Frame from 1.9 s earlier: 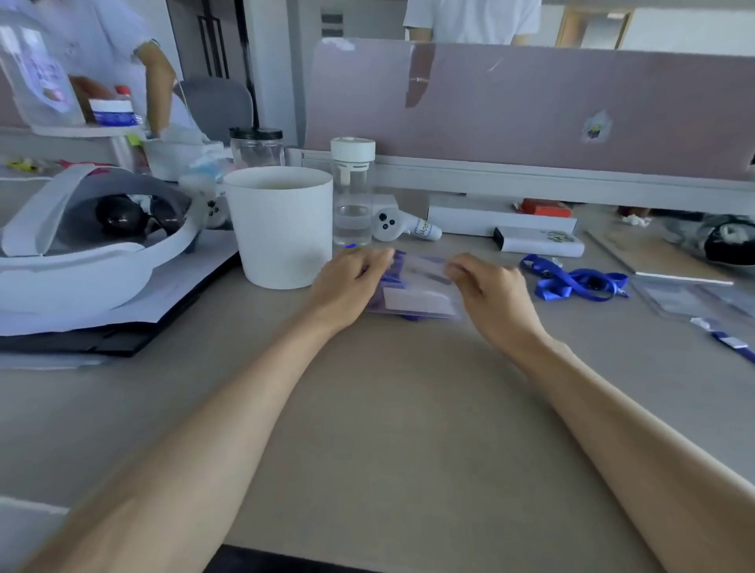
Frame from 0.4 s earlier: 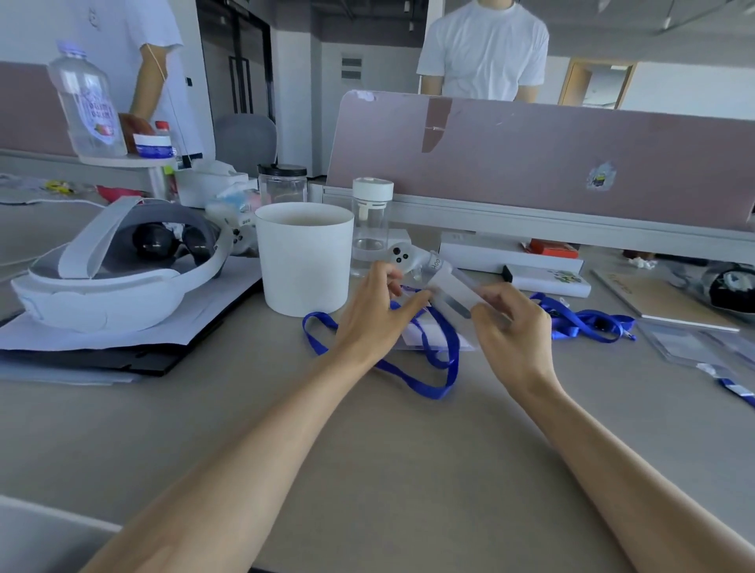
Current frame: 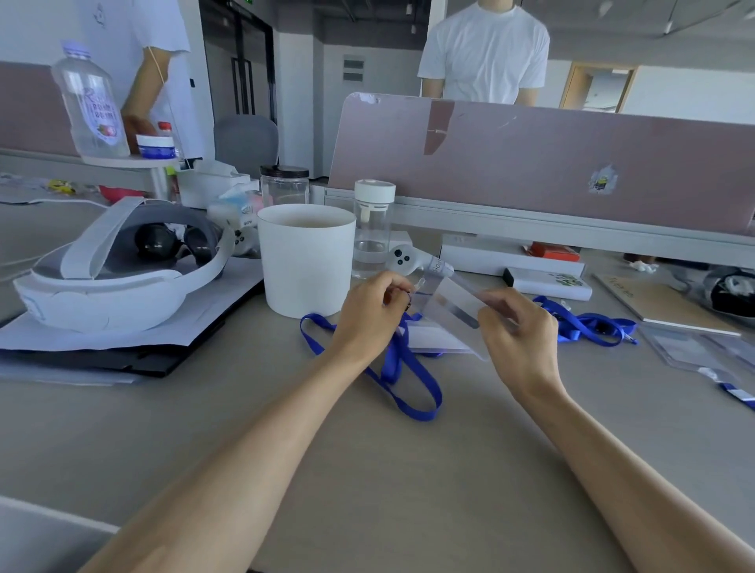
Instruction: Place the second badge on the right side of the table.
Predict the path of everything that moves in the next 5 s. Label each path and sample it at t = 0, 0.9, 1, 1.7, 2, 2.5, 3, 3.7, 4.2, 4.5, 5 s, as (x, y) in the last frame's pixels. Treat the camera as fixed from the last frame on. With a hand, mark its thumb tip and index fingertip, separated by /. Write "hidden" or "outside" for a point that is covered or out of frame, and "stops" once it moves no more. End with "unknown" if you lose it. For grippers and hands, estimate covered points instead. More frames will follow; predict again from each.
clear badge holder with white card: (458, 314) (446, 313) (448, 316) (458, 326) (459, 328) (463, 331) (466, 330) (464, 331) (462, 326) (467, 324) (456, 361)
left hand: (398, 289)/(412, 285) (415, 301)/(416, 304) (421, 305)/(425, 308) (440, 312)/(431, 311) (445, 310)/(439, 315) (444, 312)/(440, 324) (447, 311)/(445, 319) (444, 307)/(448, 315) (428, 294)/(432, 300) (411, 290)/(413, 300) (424, 314)/(428, 297)
right hand: (488, 314)/(473, 299) (467, 313)/(450, 316) (461, 308)/(445, 314) (447, 324)/(435, 315) (449, 318)/(445, 314) (453, 320)/(455, 321) (451, 314)/(450, 317) (458, 309)/(461, 314) (431, 327)/(438, 312) (442, 319)/(448, 302) (454, 311)/(452, 304)

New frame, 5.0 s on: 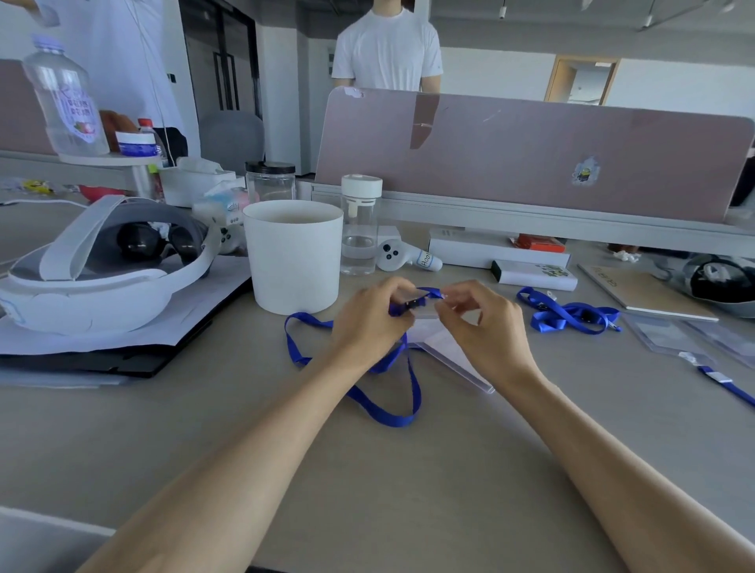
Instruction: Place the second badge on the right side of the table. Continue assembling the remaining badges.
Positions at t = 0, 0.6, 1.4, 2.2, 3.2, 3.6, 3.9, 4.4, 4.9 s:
clear badge holder with white card: (458, 358) (458, 358) (458, 358) (491, 334) stops
blue lanyard: (381, 369) (329, 227) hidden hidden hidden hidden hidden hidden hidden
blue lanyard: (552, 313) (552, 313) hidden (561, 315) (486, 322) (454, 314) (454, 317) (472, 329) (472, 310)
blue lanyard: (589, 318) (589, 318) (589, 318) (618, 318) (532, 387) (591, 330) (574, 338) (569, 320) (596, 327)
left hand: (412, 307)/(416, 290) (324, 145)/(337, 154) (326, 211)/(340, 189) (468, 334)/(468, 317) (483, 302)/(487, 306) (415, 266)/(422, 266) (411, 265)/(421, 269) (433, 306)/(439, 305) (456, 305)/(458, 306)
right hand: (442, 303)/(440, 296) (343, 277)/(335, 282) (420, 218)/(417, 232) (529, 352)/(545, 353) (494, 359)/(503, 360) (616, 323)/(602, 302) (590, 329)/(566, 304) (568, 310)/(553, 319) (535, 323)/(520, 313)

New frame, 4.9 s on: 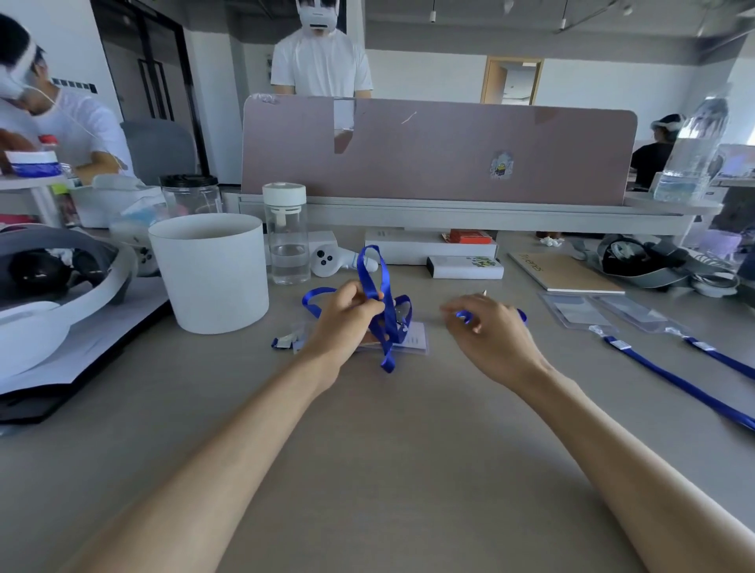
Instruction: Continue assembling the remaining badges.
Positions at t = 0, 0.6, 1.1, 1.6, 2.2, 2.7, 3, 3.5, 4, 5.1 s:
clear badge holder with white card: (403, 337) (403, 337) (403, 337) (403, 337) (410, 336) (408, 340) (430, 355) (437, 359) (443, 364) (435, 340)
blue lanyard: (383, 310) (372, 327) (408, 352) (377, 358) (378, 370) (358, 374) (354, 372) (355, 373) stops
blue lanyard: (486, 314) (503, 314) stops
left hand: (377, 306)/(381, 306) (324, 312)/(345, 285) (408, 318)/(416, 331) (359, 301)/(386, 297) (399, 326)/(406, 317) (371, 322)/(378, 312) (364, 313)/(371, 305) (370, 316)/(379, 307) (378, 322)/(387, 317) (403, 314)/(400, 314)
right hand: (453, 315)/(441, 307) (431, 324)/(422, 314) (437, 317)/(426, 302) (409, 351)/(417, 345) (414, 361)/(403, 324) (421, 342)/(427, 322) (410, 362)/(430, 328) (410, 377)/(421, 323) (414, 382)/(419, 324) (417, 373)/(407, 312)

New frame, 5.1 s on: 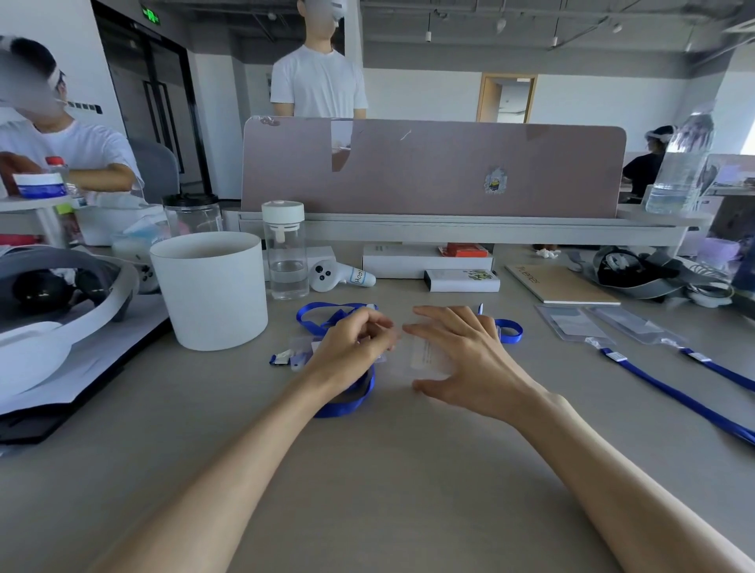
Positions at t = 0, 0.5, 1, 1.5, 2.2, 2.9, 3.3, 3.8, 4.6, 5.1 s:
clear badge holder with white card: (429, 356) (431, 349) (430, 342) (427, 337) (433, 334) (563, 350) (564, 357) (528, 324) stops
blue lanyard: (356, 392) (358, 392) (359, 391) (360, 389) (362, 382) (419, 370) (477, 393) (486, 396) (530, 398) (549, 430)
left hand: (399, 329)/(396, 329) (396, 330)/(386, 307) (387, 333)/(384, 317) (387, 339)/(374, 326) (377, 327)/(376, 315) (530, 360)/(527, 354) (584, 375)/(523, 350) (537, 334)/(510, 321) (536, 370)/(515, 395) (523, 378)/(553, 396)
right hand: (414, 388)/(404, 327) (413, 376)/(400, 327) (411, 375)/(396, 335) (409, 381)/(390, 346) (441, 353)/(460, 308) (599, 355)/(619, 345) (593, 387)/(574, 372) (557, 343)/(547, 343) (587, 375)/(575, 378) (592, 404)/(601, 420)

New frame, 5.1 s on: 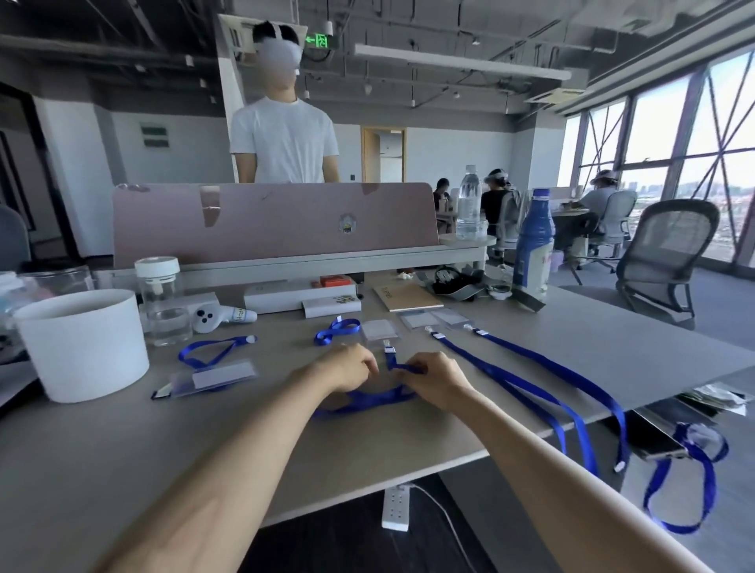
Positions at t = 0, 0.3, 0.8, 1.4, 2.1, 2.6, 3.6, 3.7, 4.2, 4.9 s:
blue lanyard: (374, 396) (386, 391) (417, 391) (424, 409) (426, 405) (444, 399) (493, 397) (494, 397) (498, 411) (479, 422)
left hand: (355, 364)/(378, 374) (377, 358)/(405, 348) (393, 348)/(407, 342) (388, 352)/(407, 345) (389, 353)/(396, 341) (385, 350)/(395, 341) (409, 363)/(412, 352) stops
right hand: (395, 371)/(402, 381) (416, 380)/(410, 378) (463, 367)/(466, 387) (413, 361)/(414, 366) (397, 356)/(401, 367) (435, 382)/(444, 401) (522, 408)/(495, 423) (532, 413)/(503, 433) (550, 413)/(520, 425) (494, 389)/(494, 396)

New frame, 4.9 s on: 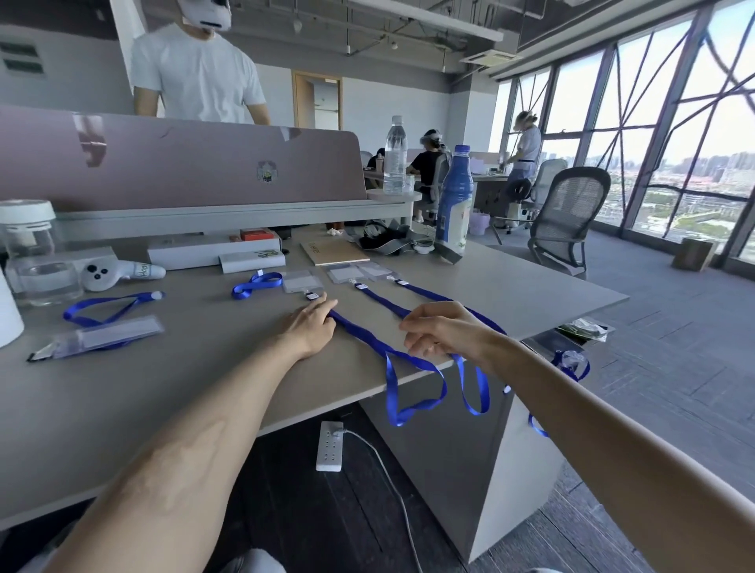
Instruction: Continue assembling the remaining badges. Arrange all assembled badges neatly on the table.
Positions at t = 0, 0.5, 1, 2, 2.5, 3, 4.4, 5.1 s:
blue lanyard: (390, 359) (261, 302) stops
clear badge holder with white card: (111, 334) (111, 334) (121, 316) (167, 303) (143, 288) (144, 288) (132, 284) (133, 286)
blue lanyard: (106, 307) (106, 307) (109, 299) (101, 317) (10, 347) (10, 345) (11, 343) (2, 344)
left hand: (329, 315)/(334, 298) (191, 329)/(204, 306) (95, 332)/(98, 327) (77, 331)/(106, 300) (110, 295)/(105, 299) (96, 293)/(100, 300) (107, 298)/(103, 302) (99, 303)/(106, 301)
right hand: (401, 327)/(401, 334) (256, 321)/(254, 325) (146, 330)/(131, 308) (186, 298)/(169, 294) (160, 283)/(150, 275) (145, 293)/(141, 266) (121, 293)/(139, 282) (127, 294)/(131, 263)

